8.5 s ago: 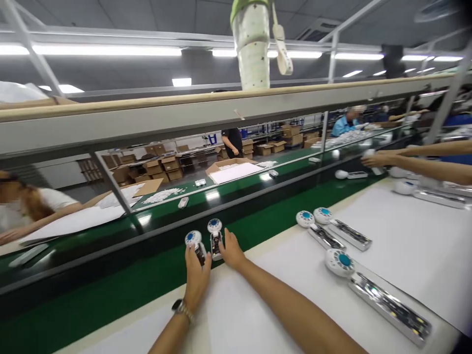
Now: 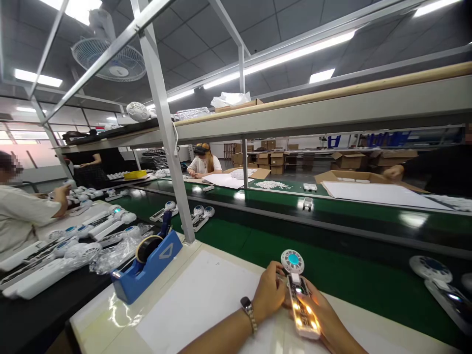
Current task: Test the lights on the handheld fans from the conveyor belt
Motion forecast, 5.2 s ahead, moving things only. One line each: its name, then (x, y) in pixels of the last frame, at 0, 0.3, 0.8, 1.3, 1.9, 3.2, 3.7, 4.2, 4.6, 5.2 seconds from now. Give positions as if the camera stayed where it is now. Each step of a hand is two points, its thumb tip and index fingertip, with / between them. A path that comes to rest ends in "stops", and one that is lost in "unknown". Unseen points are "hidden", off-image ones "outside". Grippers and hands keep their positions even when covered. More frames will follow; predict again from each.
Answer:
white handheld fan with blue center: (300, 293) (299, 293) (299, 293) (292, 297) (283, 297) (283, 294) (282, 294) (302, 283) (353, 265) (314, 239)
white handheld fan with blue center: (442, 290) (442, 290) (442, 290) (442, 290) (442, 290) (442, 290) (442, 290) (442, 290) (442, 290) (255, 223)
white handheld fan with blue center: hidden (454, 287) (454, 287) (454, 287) (454, 287) (454, 287) (454, 287) (454, 287) (454, 287) (276, 239)
left hand: (280, 285)/(285, 271) (279, 286)/(282, 264) (280, 285)/(278, 256) (281, 288)/(288, 259) (281, 286)/(289, 260) (282, 288)/(289, 262) (282, 288)/(289, 262) (283, 287)/(277, 252) (264, 251)/(256, 241) (262, 246)/(253, 237)
right hand: (296, 288)/(295, 275) (297, 288)/(294, 274) (297, 289)/(293, 273) (296, 293)/(294, 278) (295, 300)/(295, 283) unknown

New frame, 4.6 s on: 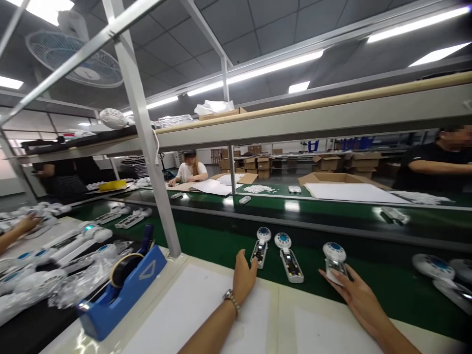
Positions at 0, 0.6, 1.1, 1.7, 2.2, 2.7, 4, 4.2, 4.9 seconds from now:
white handheld fan with blue center: (337, 267) (301, 245) stops
white handheld fan with blue center: (260, 247) (247, 237) (247, 241) (299, 280) (306, 279) (314, 285) (311, 286) (309, 286) (307, 286)
white handheld fan with blue center: (288, 258) (264, 244) (267, 246) (349, 296) (344, 291) (345, 292) (340, 293) (338, 293) (336, 292)
left hand: (255, 258)/(247, 249) (253, 253)/(243, 245) (249, 245)/(239, 244) (297, 275)/(288, 267) (298, 285)/(290, 267) (305, 292)/(298, 271) (306, 294)/(298, 273) (304, 294)/(297, 272) (307, 304)/(299, 273)
right hand: (333, 269)/(346, 259) (271, 257)/(281, 250) (269, 257)/(270, 253) (330, 289)/(324, 279) (324, 291)/(319, 279) (324, 292)/(317, 278) (324, 291)/(317, 276) (324, 292)/(317, 277) (324, 299)/(320, 277)

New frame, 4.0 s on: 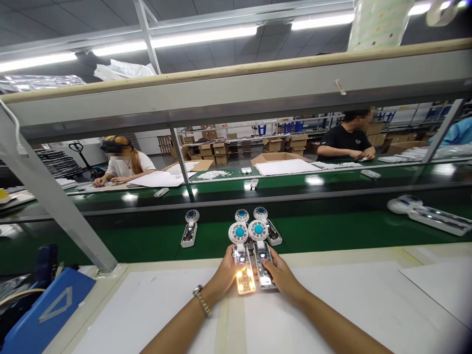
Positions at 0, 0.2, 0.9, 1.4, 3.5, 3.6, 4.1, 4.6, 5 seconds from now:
white handheld fan with blue center: (242, 258) (242, 258) (241, 258) (240, 258) (139, 217) stops
white handheld fan with blue center: (263, 256) (262, 256) (262, 255) (261, 255) (219, 214) stops
white handheld fan with blue center: (242, 217) (242, 217) (242, 217) (242, 217) hidden (143, 219) (203, 277) stops
white handheld fan with blue center: (268, 225) (268, 225) (268, 225) (268, 225) (268, 225) (268, 225) (268, 225) (221, 238) (180, 248)
white handheld fan with blue center: hidden hidden hidden hidden hidden hidden hidden (316, 247) (265, 245)

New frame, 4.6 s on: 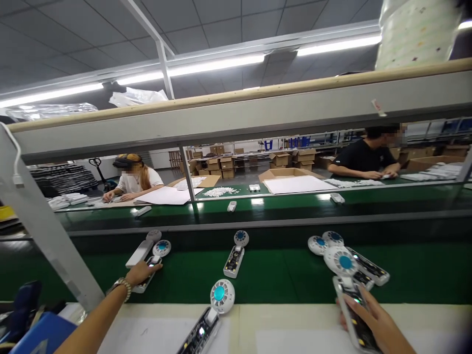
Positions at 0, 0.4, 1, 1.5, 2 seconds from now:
white handheld fan with blue center: (156, 291) (178, 307) (150, 330) (159, 328) (156, 332)
white handheld fan with blue center: (352, 298) (285, 291) stops
right hand: (342, 293)/(342, 286) (284, 287)/(279, 280) (280, 292)/(277, 286) (281, 292)/(276, 287) (279, 293)/(276, 281)

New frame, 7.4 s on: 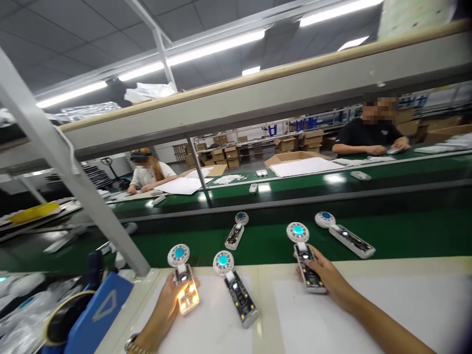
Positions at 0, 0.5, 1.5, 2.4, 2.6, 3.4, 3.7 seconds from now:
white handheld fan with blue center: (236, 288) (236, 288) (236, 288) (236, 288) (236, 288) (238, 283) (251, 275)
white handheld fan with blue center: (184, 279) (177, 285) (185, 281) (186, 293) (179, 288) (213, 226) (213, 226)
white handheld fan with blue center: (305, 258) (306, 260) (303, 258) (326, 267) (348, 262) (259, 230) (302, 260)
left hand: (192, 280)/(184, 269) (189, 282)/(184, 271) (193, 284)/(186, 268) (185, 282)/(188, 276) (185, 260)/(192, 271) (246, 281)/(235, 280) (263, 285)/(256, 266)
right hand: (303, 258)/(303, 245) (302, 260)/(302, 246) (305, 264)/(303, 243) (324, 244)/(314, 259) (340, 230)/(334, 248) (257, 246)/(260, 235) (292, 264)/(295, 257)

